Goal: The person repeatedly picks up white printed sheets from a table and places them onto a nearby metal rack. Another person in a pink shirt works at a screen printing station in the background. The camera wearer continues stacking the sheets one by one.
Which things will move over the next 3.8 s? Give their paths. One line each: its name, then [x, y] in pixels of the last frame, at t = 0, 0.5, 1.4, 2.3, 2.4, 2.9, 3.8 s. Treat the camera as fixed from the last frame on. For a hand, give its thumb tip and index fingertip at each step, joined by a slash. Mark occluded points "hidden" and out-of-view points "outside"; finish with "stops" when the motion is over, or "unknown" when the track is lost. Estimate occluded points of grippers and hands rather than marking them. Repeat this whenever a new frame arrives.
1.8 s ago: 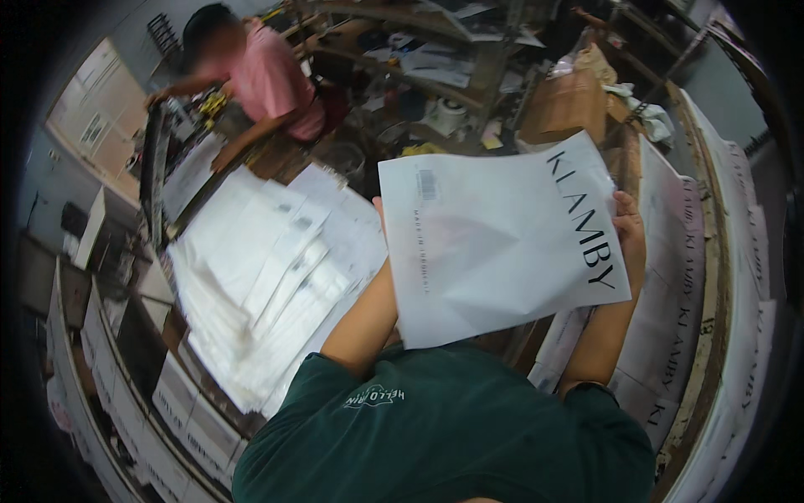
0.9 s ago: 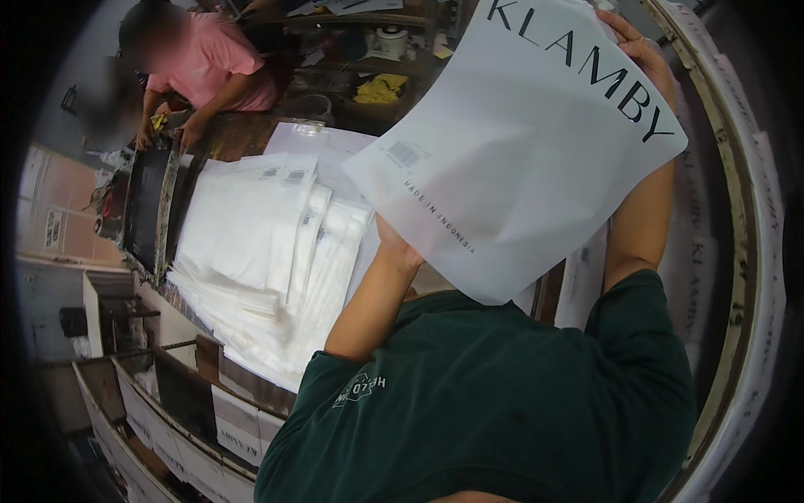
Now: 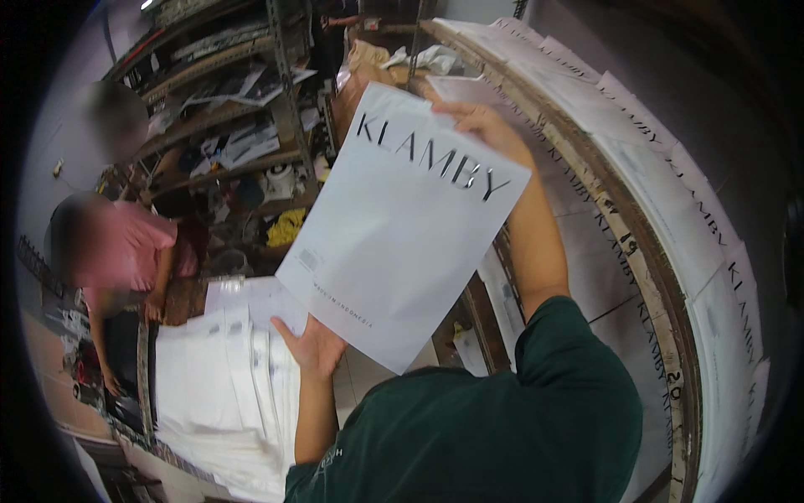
white KLAMBY printed sheet: [400, 226] [425, 214] [429, 250] [409, 250] [408, 252] [423, 252] [496, 192]
white KLAMBY printed sheet: hidden hidden hidden [114, 403] [114, 403] [114, 403] [243, 324]
left hand: [278, 316]/[322, 290] [277, 354]/[299, 347] [280, 372]/[296, 360] [261, 386]/[275, 373] [258, 386]/[272, 372] [209, 391]/[219, 382] [222, 342]/[232, 338]
right hand: [463, 131]/[438, 113] [450, 189]/[435, 170] [440, 223]/[426, 206] [420, 215]/[408, 200] [419, 215]/[408, 201] [428, 222]/[412, 213] [573, 79]/[554, 66]

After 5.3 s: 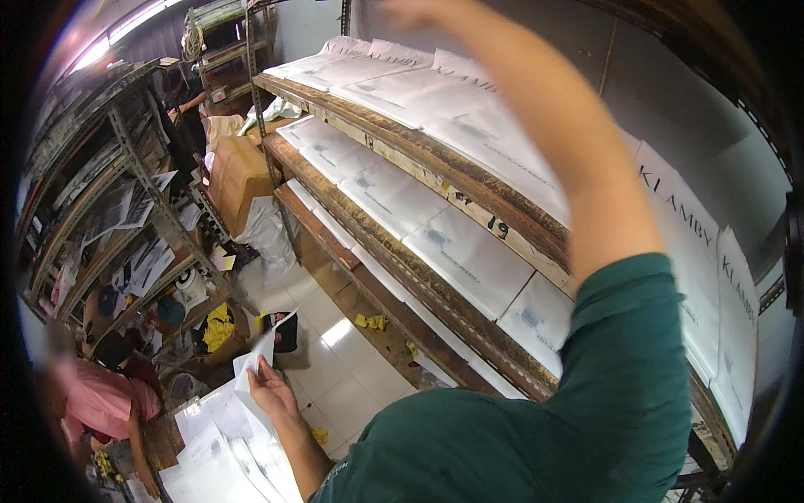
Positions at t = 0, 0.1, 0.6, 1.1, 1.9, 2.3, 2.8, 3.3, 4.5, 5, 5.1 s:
white KLAMBY printed sheet: [260, 365] [260, 356] [269, 365] [291, 351] [301, 323] [300, 329] [306, 343] [300, 349] [684, 273] [679, 269] [683, 282]
white KLAMBY printed sheet: hidden hidden hidden hidden hidden outside outside outside [258, 396] [296, 402] [303, 400]
left hand: [247, 368]/[257, 360] [249, 360]/[258, 352] [279, 374]/[279, 370] [306, 393]/[309, 387] [293, 442]/[304, 432] [280, 452]/[288, 440] [245, 474]/[247, 464] [211, 493]/[218, 483] [267, 417]/[273, 408] [306, 429]/[310, 417] [310, 424]/[315, 413]
right hand: [377, 7]/[370, 15] [256, 71]/[245, 62] [298, 346]/[290, 332] [296, 353]/[286, 347] [304, 316]/[294, 304] [300, 317]/[287, 305] [317, 307]/[304, 295] [321, 298]/[302, 288] [704, 193]/[696, 183] [687, 173]/[682, 174] [692, 161]/[686, 161]

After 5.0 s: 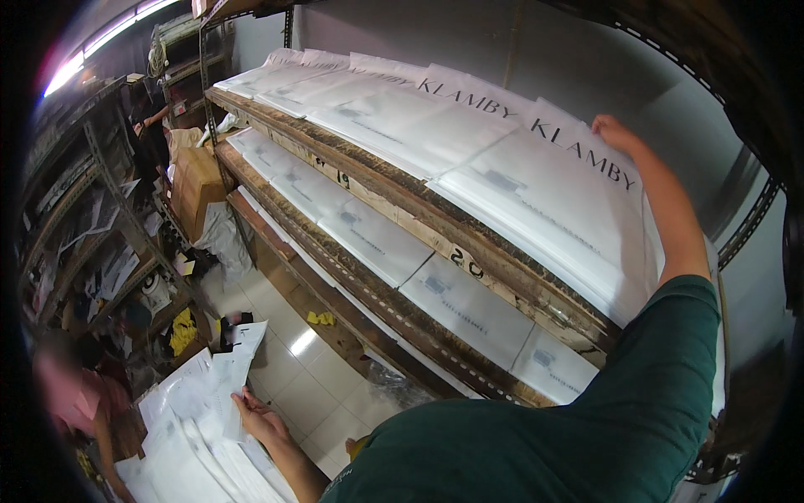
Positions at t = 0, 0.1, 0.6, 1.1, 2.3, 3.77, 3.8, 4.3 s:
white KLAMBY printed sheet: [229, 377] [233, 374] [235, 354] [263, 373] [317, 377] hidden hidden hidden
left hand: [232, 396]/[237, 388] [235, 392]/[241, 384] [225, 357]/[232, 355] [252, 387]/[259, 382] [231, 467]/[239, 456] [503, 499]/[542, 462] [507, 498]/[546, 461] [534, 481]/[575, 438]
right hand: [601, 130]/[596, 132] [603, 115]/[596, 117] [198, 196]/[174, 189] [277, 371]/[267, 352] [329, 318]/[318, 311] [321, 322]/[308, 313] stops

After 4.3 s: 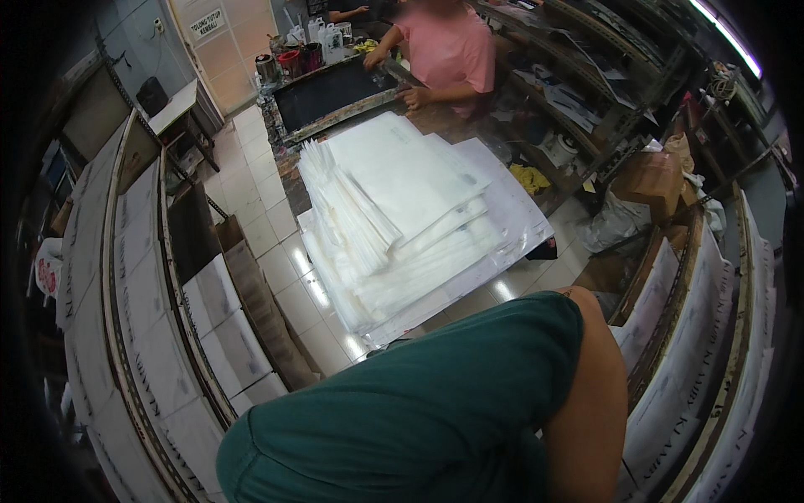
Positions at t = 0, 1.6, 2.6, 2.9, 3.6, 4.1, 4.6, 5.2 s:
white KLAMBY printed sheet: hidden [384, 152] [597, 248] [588, 280] [564, 321] [569, 310] [573, 308] [558, 323]
right hand: [587, 362]/[594, 349] [601, 411]/[611, 395] unknown

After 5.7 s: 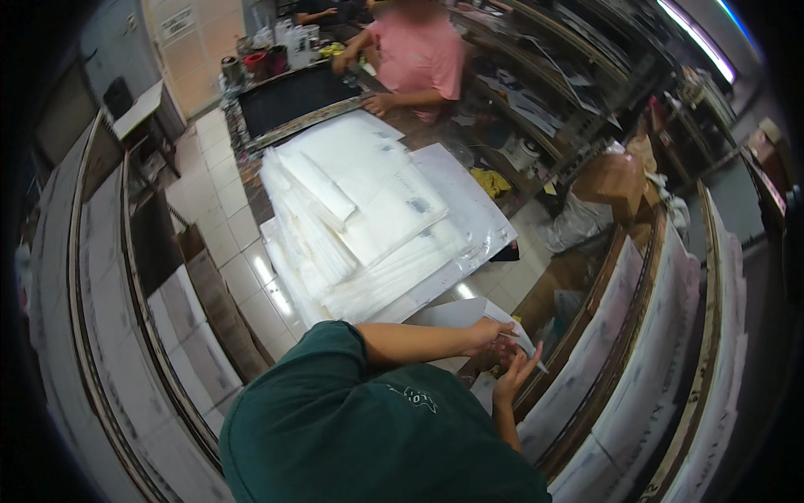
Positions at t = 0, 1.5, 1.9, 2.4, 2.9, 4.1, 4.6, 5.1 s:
white KLAMBY printed sheet: [471, 324] [518, 369] [514, 364] [517, 373] [529, 392] [522, 480] outside outside
white KLAMBY printed sheet: hidden [311, 98] [311, 98] [311, 98] [378, 152] [404, 166] [560, 210] [555, 370]
left hand: [514, 324]/[518, 332] [454, 303]/[456, 312] [439, 287]/[443, 296] [392, 198]/[381, 199] [385, 178]/[384, 179] [414, 171]/[421, 159] [561, 180]/[567, 171] [538, 306]/[540, 299]
right hand: [521, 356]/[534, 344] [534, 368]/[541, 356] [532, 374]/[538, 363] [537, 389]/[547, 379] [542, 436]/[551, 424] outside outside outside

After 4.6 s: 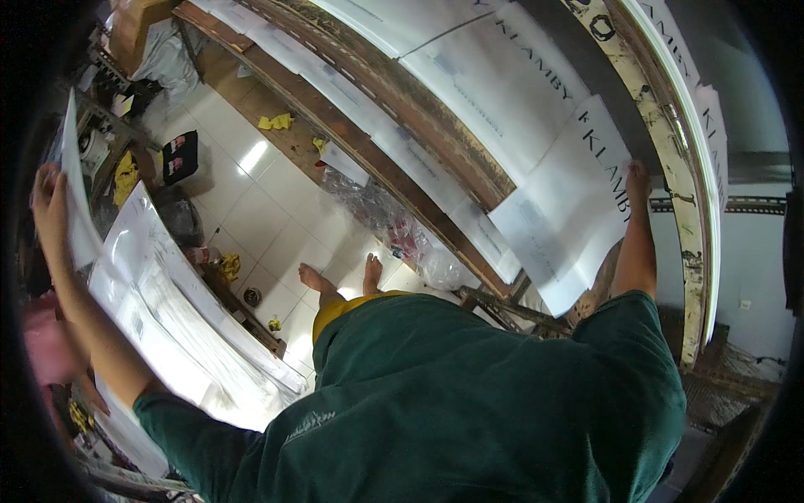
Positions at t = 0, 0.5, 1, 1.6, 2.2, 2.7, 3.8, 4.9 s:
white KLAMBY printed sheet: [568, 211] [559, 196] [566, 205] [566, 205] [566, 205] hidden hidden hidden
white KLAMBY printed sheet: [78, 189] [231, 221] [275, 235] [323, 244] [322, 238] [227, 425] [210, 228] [181, 239]
white KLAMBY printed sheet: hidden hidden hidden hidden hidden hidden [134, 488] [123, 398]
left hand: [59, 183]/[52, 174] [172, 213]/[162, 211] [195, 240]/[183, 234] [229, 228]/[219, 219] [237, 233]/[232, 236] [278, 240]/[262, 240] [209, 351]/[215, 354] [127, 363]/[126, 351]
right hand: [632, 167]/[634, 163] [613, 144]/[617, 139] [582, 161]/[588, 152] [564, 174]/[572, 158] [424, 204]/[421, 176] [267, 218]/[260, 210] [253, 126]/[242, 119] [315, 136]/[293, 120]

